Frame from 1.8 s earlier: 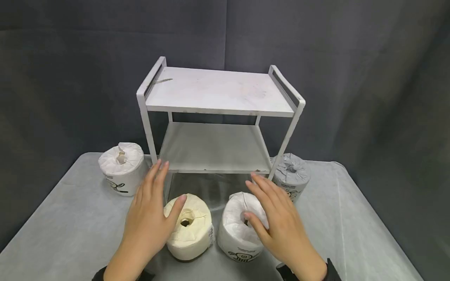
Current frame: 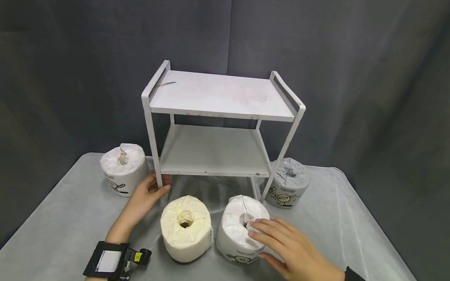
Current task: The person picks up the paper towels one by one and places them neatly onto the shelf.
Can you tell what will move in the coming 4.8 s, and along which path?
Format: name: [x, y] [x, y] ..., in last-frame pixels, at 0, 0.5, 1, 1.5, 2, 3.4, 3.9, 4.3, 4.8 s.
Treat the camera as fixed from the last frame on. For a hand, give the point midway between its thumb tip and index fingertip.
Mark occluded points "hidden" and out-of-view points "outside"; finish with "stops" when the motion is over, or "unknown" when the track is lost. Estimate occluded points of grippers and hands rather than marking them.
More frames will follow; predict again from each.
white wrapped paper roll: [242, 231] [242, 231] [242, 232] [242, 233] [247, 227] [232, 189] [223, 181] [222, 173] [222, 159]
right hand: [254, 238] [247, 239] [251, 239] [249, 236] [253, 233] [242, 203] [230, 193] [229, 184] [226, 169]

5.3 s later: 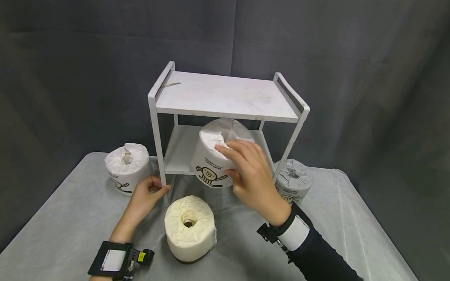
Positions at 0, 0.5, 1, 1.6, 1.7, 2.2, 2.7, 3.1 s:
white wrapped paper roll: [222, 153] [217, 151] [211, 149] [206, 145] [206, 145] [202, 142] [198, 140] [196, 137]
right hand: [224, 157] [217, 151] [210, 148] [205, 143] [205, 142] [200, 137] [197, 134] [193, 130]

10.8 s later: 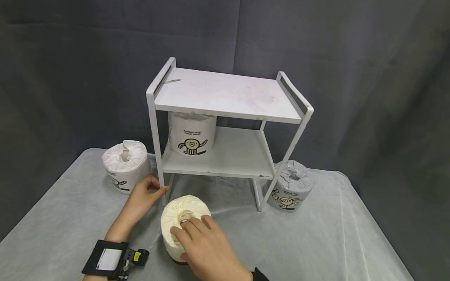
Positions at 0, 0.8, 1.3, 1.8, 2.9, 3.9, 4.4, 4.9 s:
cream wrapped paper roll: [187, 229] [187, 229] [189, 231] [192, 233] [209, 215] [229, 181] [235, 169] [239, 161]
right hand: [183, 235] [182, 237] [184, 236] [185, 237] [202, 221] [223, 185] [228, 173] [232, 164]

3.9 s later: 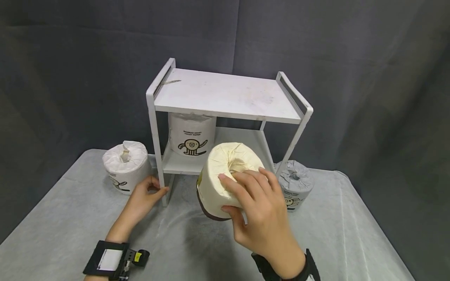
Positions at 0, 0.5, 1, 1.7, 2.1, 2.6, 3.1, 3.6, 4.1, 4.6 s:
cream wrapped paper roll: [229, 181] [235, 169] [239, 162] [240, 157] [242, 151] [242, 148] [243, 145] [243, 143] stops
right hand: [222, 186] [228, 174] [232, 165] [235, 157] [240, 152] [242, 148] [244, 142] [245, 140] [229, 132] [227, 128]

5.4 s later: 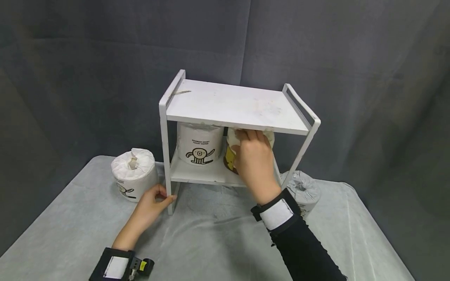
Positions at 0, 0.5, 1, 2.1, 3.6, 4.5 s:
right hand: [237, 139] [244, 141] [246, 141] [239, 138] [250, 143] [249, 169]

